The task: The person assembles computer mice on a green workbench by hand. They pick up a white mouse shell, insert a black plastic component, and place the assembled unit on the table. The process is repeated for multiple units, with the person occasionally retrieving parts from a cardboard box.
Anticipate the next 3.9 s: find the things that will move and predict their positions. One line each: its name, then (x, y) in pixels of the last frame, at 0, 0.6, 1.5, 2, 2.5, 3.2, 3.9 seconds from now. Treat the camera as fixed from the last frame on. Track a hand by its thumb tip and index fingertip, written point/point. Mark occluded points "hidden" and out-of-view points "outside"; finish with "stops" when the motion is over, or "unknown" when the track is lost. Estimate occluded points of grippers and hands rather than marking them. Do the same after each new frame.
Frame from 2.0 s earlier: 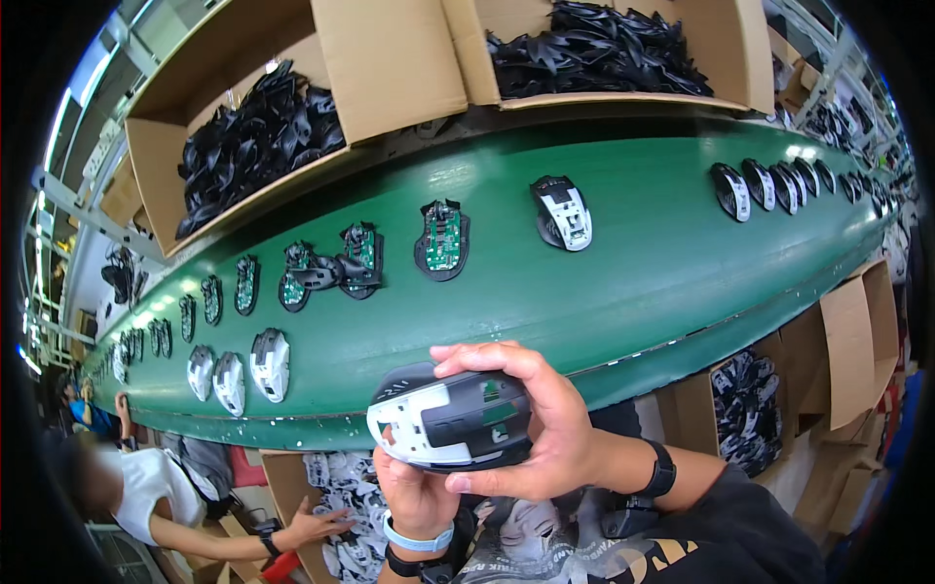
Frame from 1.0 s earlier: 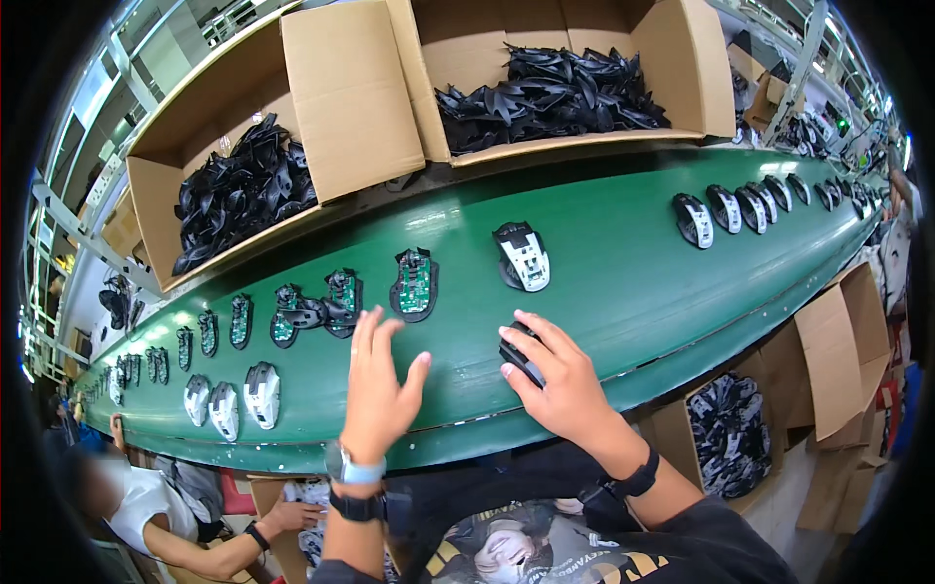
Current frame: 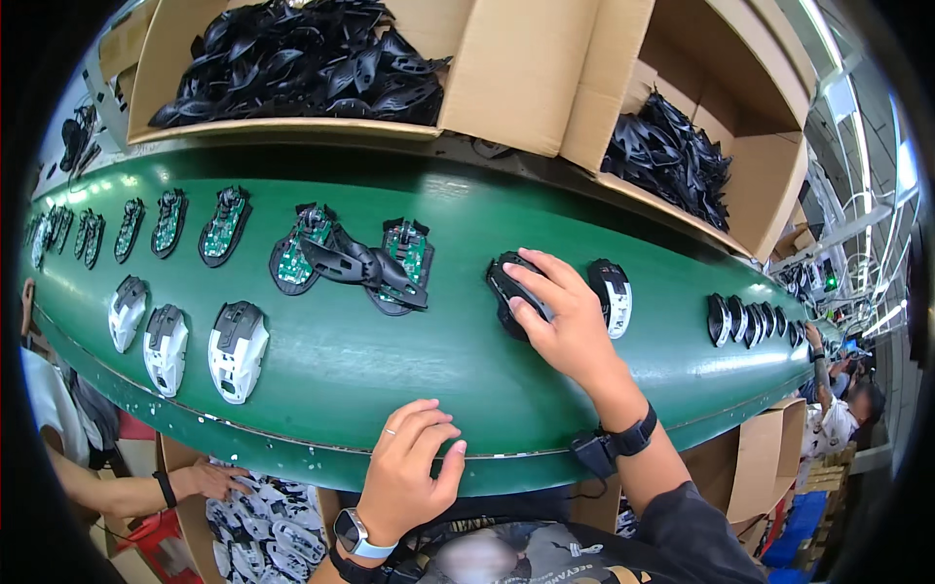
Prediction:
white and black mouse shell: (519, 289) (516, 290) (529, 291) (539, 297) (575, 283) (562, 288) (578, 303)
left hand: (456, 447)/(453, 436) (443, 448)/(440, 438) (436, 451)/(430, 442) (430, 454)/(425, 443) (437, 519)/(433, 515) (296, 456)/(266, 436) (252, 569)/(229, 533)
right hand: (517, 303)/(513, 269) (516, 290)/(511, 253) (514, 288)/(515, 260) (528, 293)/(531, 261) (564, 281)/(561, 251) (540, 292)/(556, 246) (432, 381)/(395, 371)

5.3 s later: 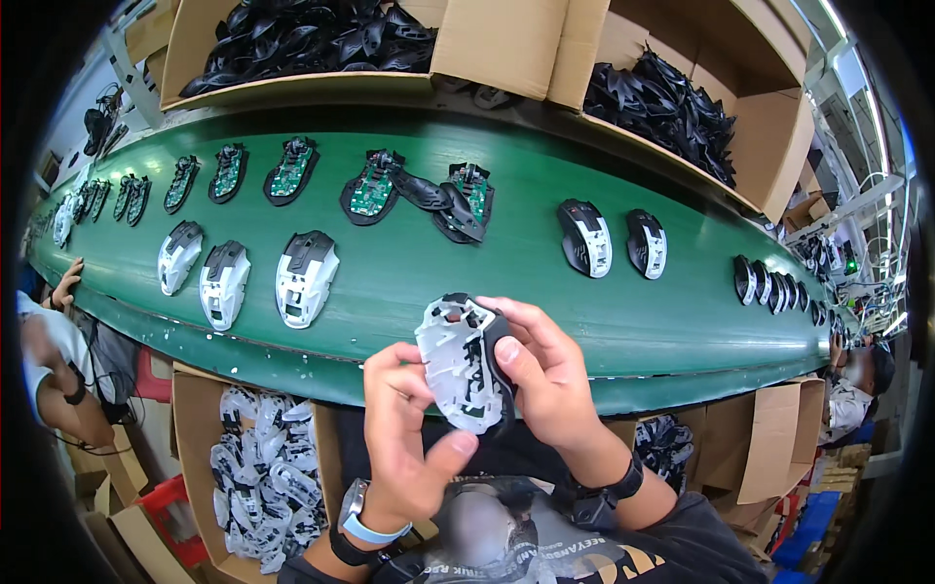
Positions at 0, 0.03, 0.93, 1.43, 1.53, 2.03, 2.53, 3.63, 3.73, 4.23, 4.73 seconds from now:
white and black mouse shell: (462, 365) (459, 367) (445, 319) (413, 321) (414, 318) (425, 326) (408, 336) (410, 362) (411, 370) (501, 316) (529, 315)
curved black plastic side piece: (498, 372) (493, 374) (442, 349) hidden hidden hidden hidden (371, 309) (374, 316) (487, 308) (516, 305)
curved black plastic side piece: hidden hidden hidden hidden hidden (523, 282) (442, 317) (424, 404) (428, 414) hidden hidden
left hand: (471, 430)/(433, 361) (465, 427)/(411, 345) (409, 314)/(406, 280) (359, 282)/(408, 258) (378, 297)/(413, 269) (387, 298)/(427, 281) (365, 310)/(415, 287) (336, 385)/(361, 338) (329, 391)/(363, 342) (463, 356)/(472, 345) (421, 203)/(441, 193)
right hand: (491, 347)/(476, 302) (485, 356)/(470, 305) (460, 355)/(470, 279) (610, 77)/(606, 78) (633, 69)/(632, 67) (519, 319)/(530, 212) (445, 375)/(471, 256) (385, 436)/(424, 301) (390, 440)/(429, 309) (494, 317)/(517, 264) (514, 337)/(520, 298)

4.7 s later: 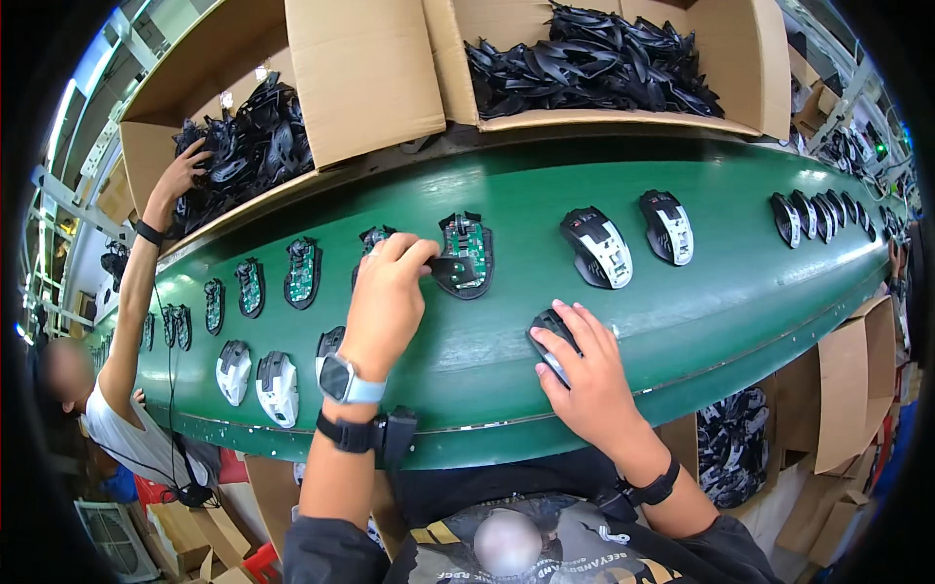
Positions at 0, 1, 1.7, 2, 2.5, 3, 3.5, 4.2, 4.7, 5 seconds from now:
white and black mouse shell: (557, 345) (488, 239) (496, 239) (506, 245) stops
white and black mouse shell: hidden hidden hidden hidden hidden (360, 525) (315, 529) (354, 464) (356, 437) (355, 431)
curved black plastic side piece: (450, 269) (477, 354) (477, 354) (502, 337) (523, 324) (550, 320) (473, 427) (359, 483) (362, 430) (370, 424)
left hand: (419, 273)/(433, 258) (421, 425)/(421, 417) (334, 476)/(333, 479) (335, 504)/(330, 495) (331, 472)/(320, 465) (350, 519)/(339, 513) (309, 533)/(303, 516) (367, 466)/(352, 437) (381, 462)/(345, 405) (377, 467)/(341, 406)
right hand: (545, 371)/(540, 334) (470, 246)/(465, 214) (477, 250)/(477, 210) (500, 338)/(499, 307) (521, 321)/(525, 300) (551, 298)/(558, 292) (493, 392)/(504, 361) (384, 505)/(391, 484) (401, 456)/(396, 452) (402, 444)/(402, 454)

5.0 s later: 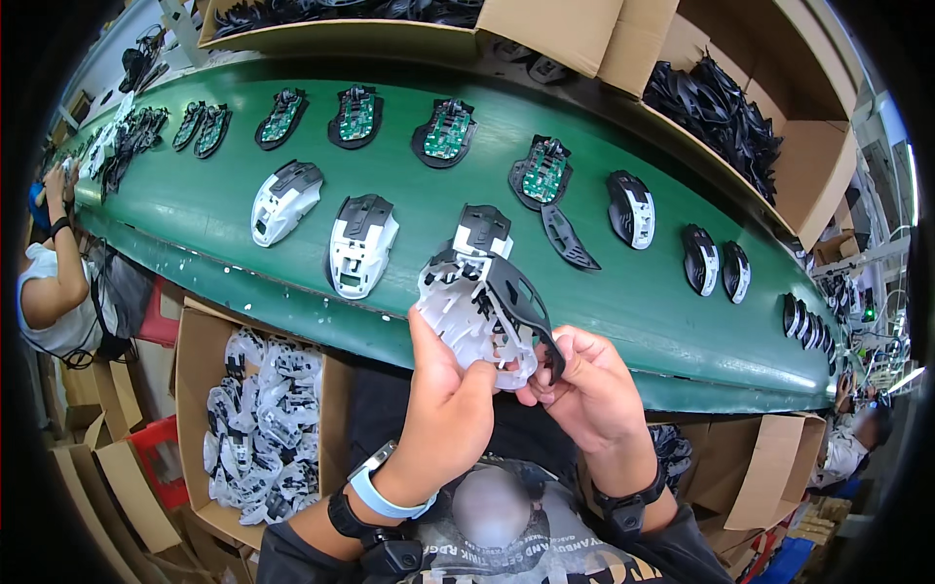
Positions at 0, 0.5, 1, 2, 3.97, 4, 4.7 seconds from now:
white and black mouse shell: (473, 318) (448, 333) (461, 345) (451, 295) (446, 345) (438, 350) (406, 365)
curved black plastic side piece: (526, 312) (478, 339) (462, 333) hidden (401, 291) (395, 294) (370, 297)
curved black plastic side piece: hidden hidden hidden hidden (475, 399) (466, 405) (441, 418)
left hand: (486, 368)/(466, 283) (460, 337)/(455, 284) (460, 351)/(437, 294) (391, 242)/(456, 227) (372, 404)/(403, 300) (372, 424)/(398, 304) (309, 390)/(345, 316)
right hand: (561, 343)/(545, 357) (482, 383)/(491, 342) (461, 393)/(471, 309) (647, 81)/(642, 75) (427, 424)/(490, 294) (419, 420)/(498, 291) (397, 446)/(434, 292)

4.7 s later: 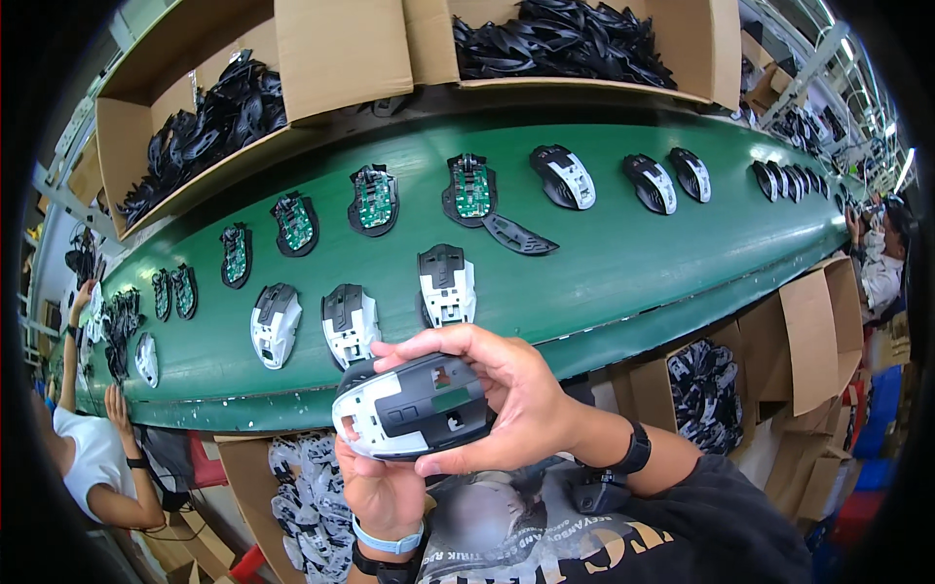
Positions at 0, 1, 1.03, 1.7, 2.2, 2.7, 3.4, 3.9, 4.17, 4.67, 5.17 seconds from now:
white and black mouse shell: (413, 407) (561, 267) (571, 263) (510, 165) (484, 174) stops
white and black mouse shell: (446, 286) (446, 286) (446, 286) (446, 286) (446, 286) (437, 292) (448, 311) (452, 320) (422, 336) stops
curved black plastic side piece: (519, 237) (519, 237) (519, 237) (519, 237) (519, 237) (519, 237) (522, 297) (512, 290) (482, 323) (374, 318) (223, 357)
left hand: (353, 458)/(354, 392) (486, 367)/(476, 324) (486, 368)/(477, 325) (473, 375)/(467, 345) (467, 382)/(461, 351) (448, 371)/(440, 346) (468, 357)/(413, 298) (483, 362)/(438, 323) (308, 353)/(262, 342) (318, 372)/(272, 339) (220, 376)/(217, 369)
right hand: (426, 470)/(395, 350) (566, 272)/(547, 220) (571, 265)/(552, 213) (517, 170)/(497, 135) (479, 181)/(473, 153) (522, 220)/(534, 180) (527, 297)/(523, 282) (514, 293)/(521, 267) (480, 327)/(487, 299) (380, 337)/(381, 297) (468, 80)/(471, 63)

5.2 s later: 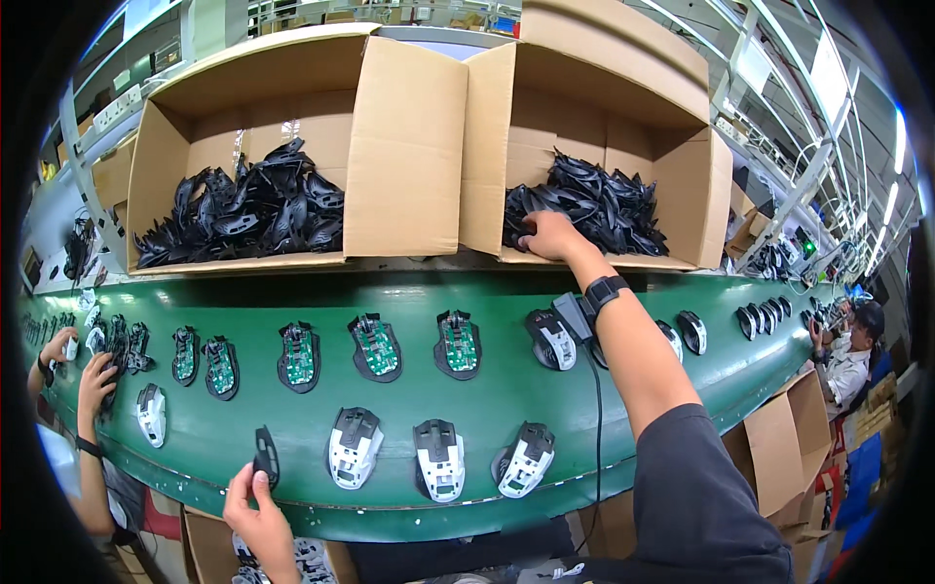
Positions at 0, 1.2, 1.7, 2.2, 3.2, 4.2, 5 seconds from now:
white and black mouse shell: (524, 460) (527, 489) (468, 514) (436, 519) (426, 520) (442, 336) (449, 348)
white and black mouse shell: (440, 458) (440, 458) (440, 458) (440, 458) (440, 458) (440, 458) (408, 471)
curved black plastic side piece: hidden (585, 487) (523, 514) (457, 534) (462, 533) hidden hidden
left hand: (256, 474)/(251, 465) (501, 505)/(503, 468) (506, 561)/(469, 486) (479, 552)/(453, 496) (414, 572)/(385, 510) (426, 510)/(421, 495) (407, 510)/(384, 467)
right hand: (523, 241)/(525, 224) (572, 511)/(568, 481) (500, 538)/(489, 521) (474, 537)/(460, 513) (446, 565)/(433, 474) (446, 343)/(451, 315) (490, 200)/(496, 188)

